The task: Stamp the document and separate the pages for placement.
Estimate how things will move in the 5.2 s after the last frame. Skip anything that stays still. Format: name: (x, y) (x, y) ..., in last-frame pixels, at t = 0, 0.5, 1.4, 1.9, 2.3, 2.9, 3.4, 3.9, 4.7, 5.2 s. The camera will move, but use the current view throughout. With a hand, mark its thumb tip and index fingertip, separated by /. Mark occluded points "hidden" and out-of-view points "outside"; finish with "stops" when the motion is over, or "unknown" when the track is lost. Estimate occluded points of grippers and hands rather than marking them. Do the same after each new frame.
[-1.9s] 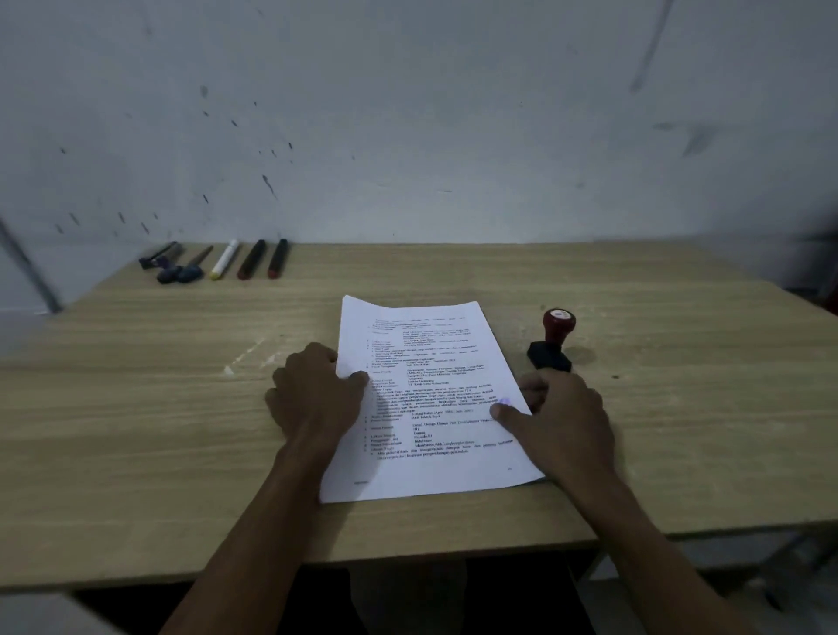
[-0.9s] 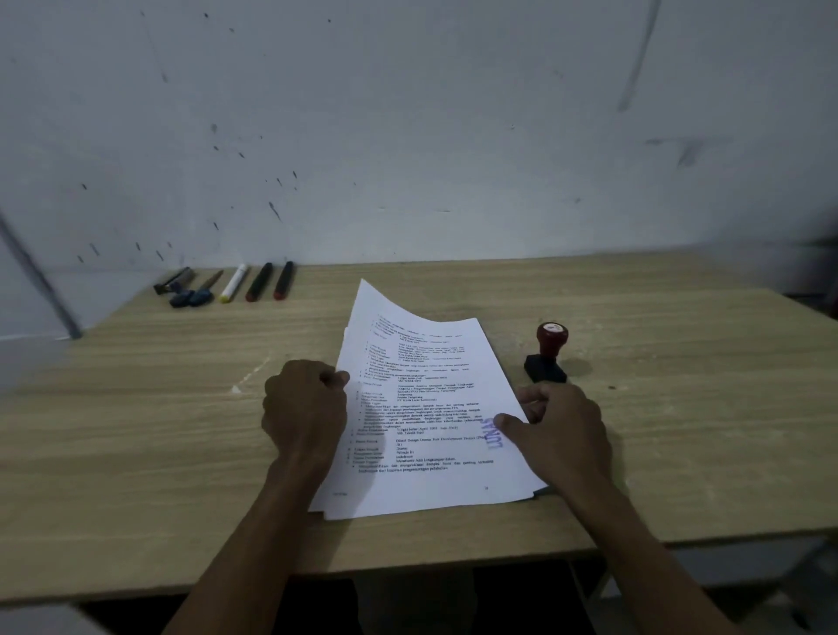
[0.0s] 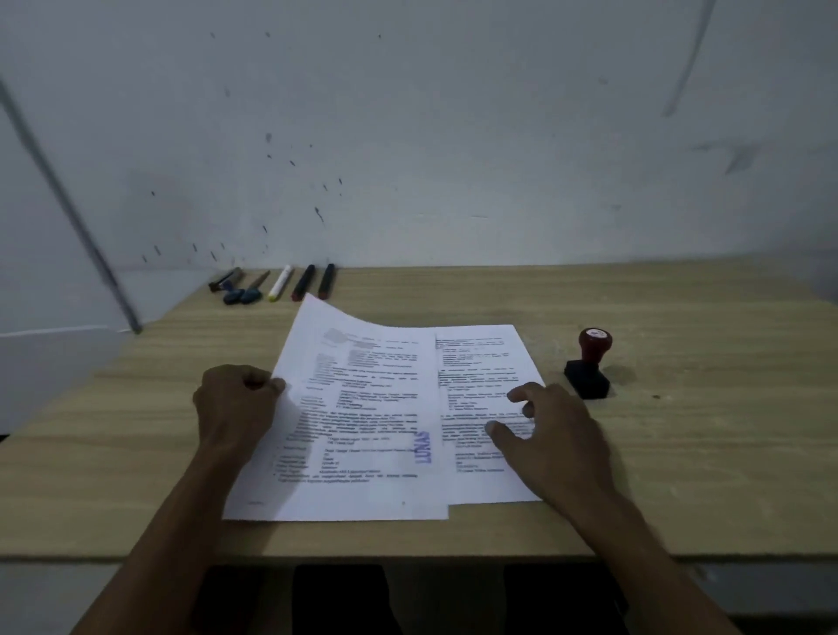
red-handled rubber stamp: (591, 361) (591, 361) (591, 361) (591, 361) (591, 361) (584, 359) (576, 358) (548, 403) (540, 405) (539, 406)
printed paper sheet: (356, 412) (271, 412) (267, 413) stops
left hand: (280, 379)/(274, 378) (194, 388)/(186, 382) (292, 396)/(263, 402) (301, 401)/(268, 385) (385, 388)/(371, 365) (474, 392)/(466, 367) (512, 423)/(498, 386) (511, 427)/(496, 391) stops
right hand: (485, 418)/(508, 389) (465, 425)/(483, 400) (462, 426)/(479, 402) (470, 427)/(487, 402) (537, 399)/(561, 387) (558, 354)/(582, 336) (548, 347)/(576, 340) (526, 391)/(549, 380) (529, 391)/(550, 388) (528, 393)/(550, 388)

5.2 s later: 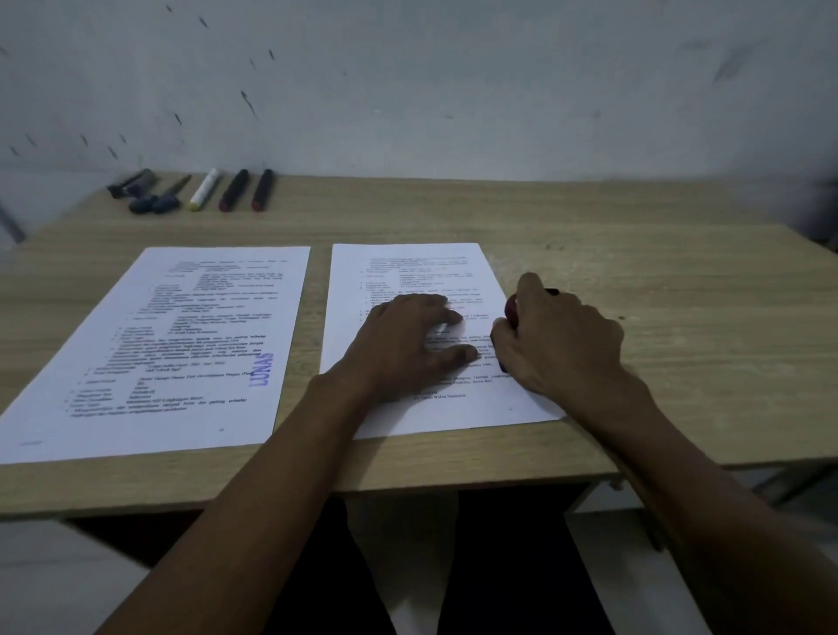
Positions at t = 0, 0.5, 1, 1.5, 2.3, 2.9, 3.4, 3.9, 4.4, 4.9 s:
red-handled rubber stamp: (511, 326) (585, 288) (574, 276) (565, 279) stops
printed paper sheet: (420, 331) (420, 331) (420, 331) (420, 331) (420, 331) (424, 331) (428, 328) (428, 329) (430, 329) (413, 272)
left hand: (474, 350)/(459, 314) (478, 341)/(462, 310) (456, 296)/(442, 286) (457, 298)/(442, 289) (449, 296)/(433, 285) (372, 313)/(330, 298) (358, 288)/(341, 296) (343, 284)/(332, 300) (346, 284)/(339, 291) (317, 262)/(316, 266)
right hand: (500, 312)/(524, 307) (565, 264)/(598, 259) (551, 263)/(578, 249) (543, 266)/(570, 249) (541, 281)/(601, 249) (491, 343)/(518, 328) (493, 339)/(519, 329) (495, 339)/(520, 328) (496, 339)/(525, 307) (498, 310)/(514, 303)

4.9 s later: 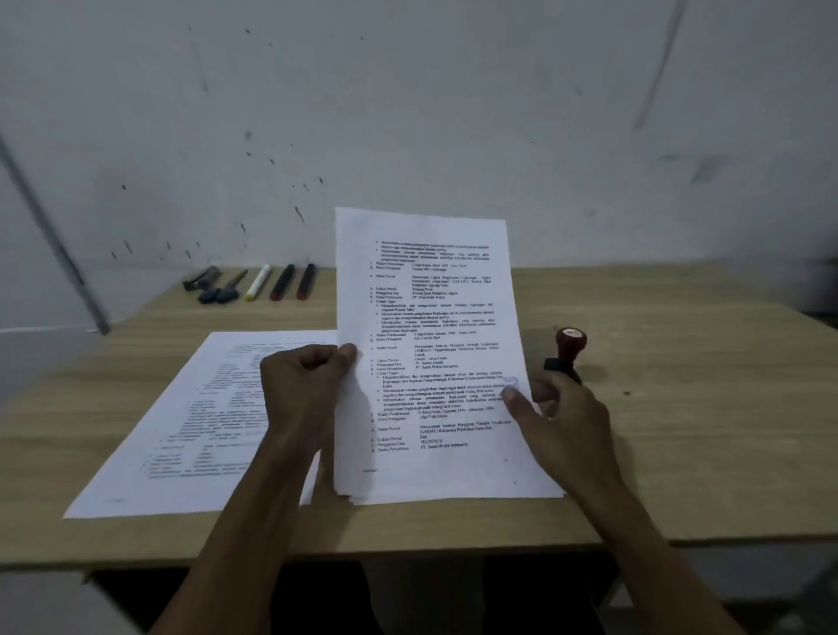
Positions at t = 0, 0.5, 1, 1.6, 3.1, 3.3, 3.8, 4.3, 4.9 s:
red-handled rubber stamp: (567, 356) (567, 356) (567, 356) (567, 356) (564, 357) (555, 352) (517, 389) (514, 398) (515, 398)
printed paper sheet: (431, 356) (333, 381) (234, 405) (243, 414) stops
left hand: (353, 347)/(352, 352) (257, 353)/(251, 350) (166, 372)/(150, 359) (176, 389)/(158, 379) (471, 376)/(462, 353) (483, 394)/(476, 365) (479, 401)/(471, 377) stops
right hand: (505, 387)/(520, 381) (414, 385)/(412, 397) (296, 406)/(317, 378) (309, 407)/(325, 381) (554, 345)/(575, 335) (542, 336)/(561, 330) (501, 378)/(511, 363) (498, 390)/(503, 370) (497, 395)/(509, 364)

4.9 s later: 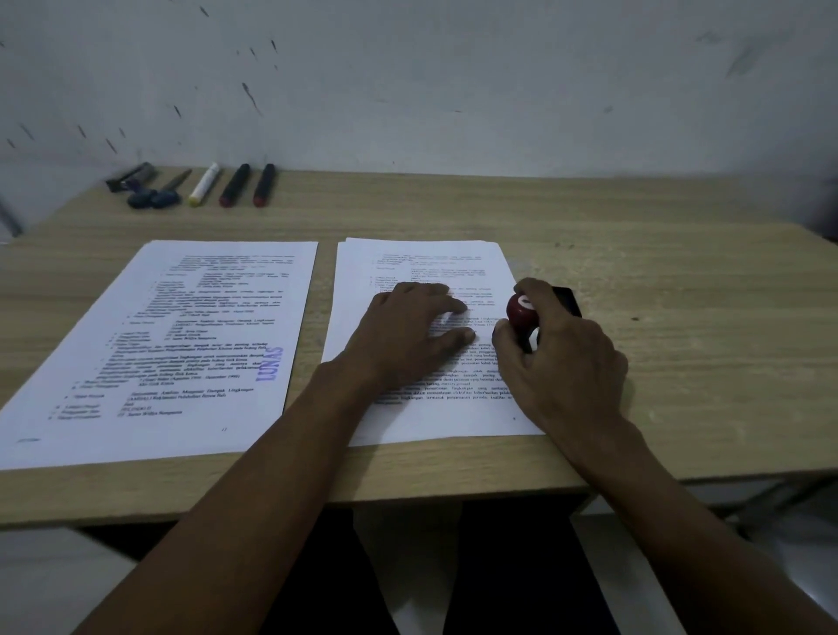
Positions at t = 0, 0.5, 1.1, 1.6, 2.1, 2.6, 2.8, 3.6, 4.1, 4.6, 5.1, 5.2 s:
red-handled rubber stamp: (520, 326) (522, 323) (602, 288) (573, 278) stops
printed paper sheet: (433, 333) (433, 333) (433, 333) (433, 333) (433, 333) (433, 333) (433, 333) (433, 334) (431, 330) (417, 305) (435, 348) (436, 343)
left hand: (471, 327)/(464, 300) (472, 327)/(465, 300) (464, 318)/(455, 300) (468, 327)/(455, 307) (467, 327)/(457, 304) (394, 281)/(356, 279) (396, 304)/(341, 303) (346, 273)/(339, 283) (335, 268)/(337, 255) (322, 246)/(305, 242) (336, 272)/(327, 271) (340, 277)/(331, 274)
right hand: (499, 322)/(514, 286) (502, 318)/(515, 297) (587, 268)/(602, 248) (558, 265)/(579, 228) (553, 271)/(586, 226) (536, 320)/(584, 300) (499, 340)/(537, 322) (499, 340)/(535, 318) (503, 332)/(539, 312) (491, 286)/(486, 286) (504, 291)/(511, 294) (516, 284)/(523, 280)

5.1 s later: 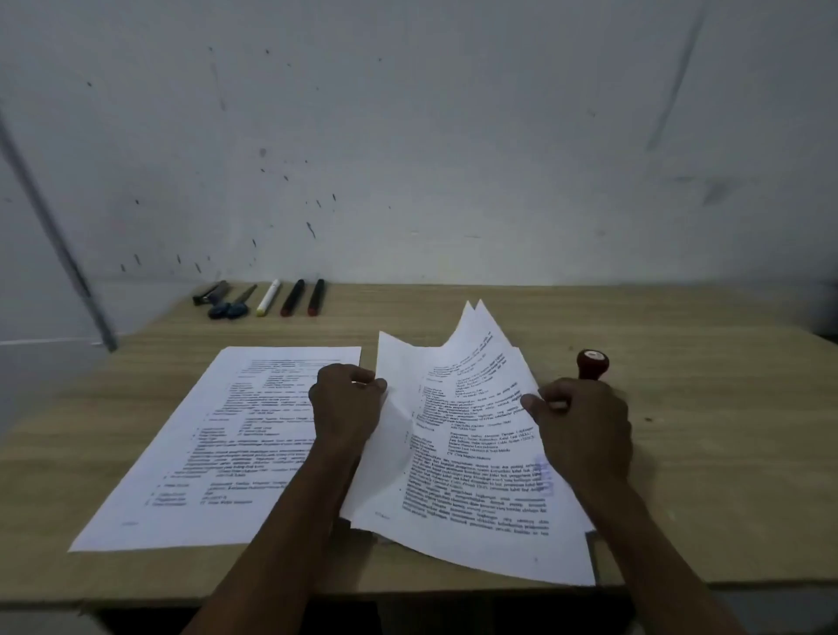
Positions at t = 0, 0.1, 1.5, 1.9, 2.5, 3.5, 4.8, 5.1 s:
red-handled rubber stamp: (589, 372) (589, 372) (589, 372) (589, 372) (589, 372) (584, 374) (534, 414) (534, 414)
printed paper sheet: (466, 445) (467, 440) (266, 428) (270, 437) (256, 438) stops
left hand: (381, 376)/(372, 375) (384, 380)/(375, 378) (205, 377)/(195, 371) (206, 377)/(199, 368) (259, 361)/(247, 347) (484, 387)/(476, 373) (501, 418)/(493, 404) (500, 421)/(493, 405)
right hand: (525, 394)/(531, 397) (534, 389)/(540, 384) (336, 392)/(350, 385) (338, 395)/(355, 367) (369, 384)/(383, 367) (571, 355)/(595, 352) (519, 405)/(527, 383) (519, 409)/(527, 393)

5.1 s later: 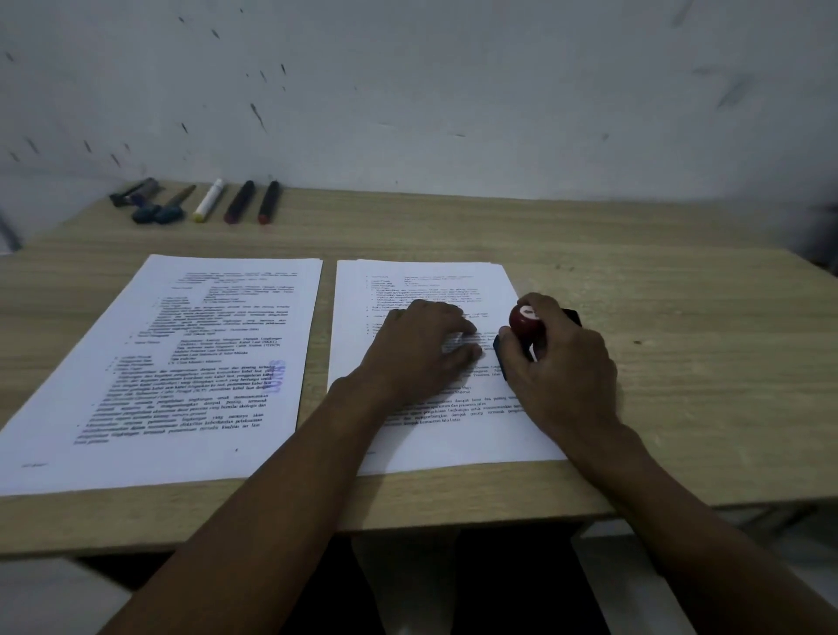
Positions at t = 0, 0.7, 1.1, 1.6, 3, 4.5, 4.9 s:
red-handled rubber stamp: (521, 336) (537, 328) (624, 306) (585, 300) stops
printed paper sheet: (436, 356) (436, 356) (436, 356) (436, 356) (436, 356) (194, 354) (198, 358)
left hand: (481, 344)/(473, 326) (483, 345)/(474, 334) (498, 324)/(487, 302) (486, 319)/(478, 300) (401, 324)/(347, 324) (106, 291)/(81, 288) (120, 300)/(96, 296)
right hand: (504, 331)/(514, 313) (516, 312)/(530, 296) (615, 280)/(624, 280) (567, 281)/(588, 260) (518, 350)/(555, 320) (282, 342)/(303, 320) (282, 333)/(300, 299)

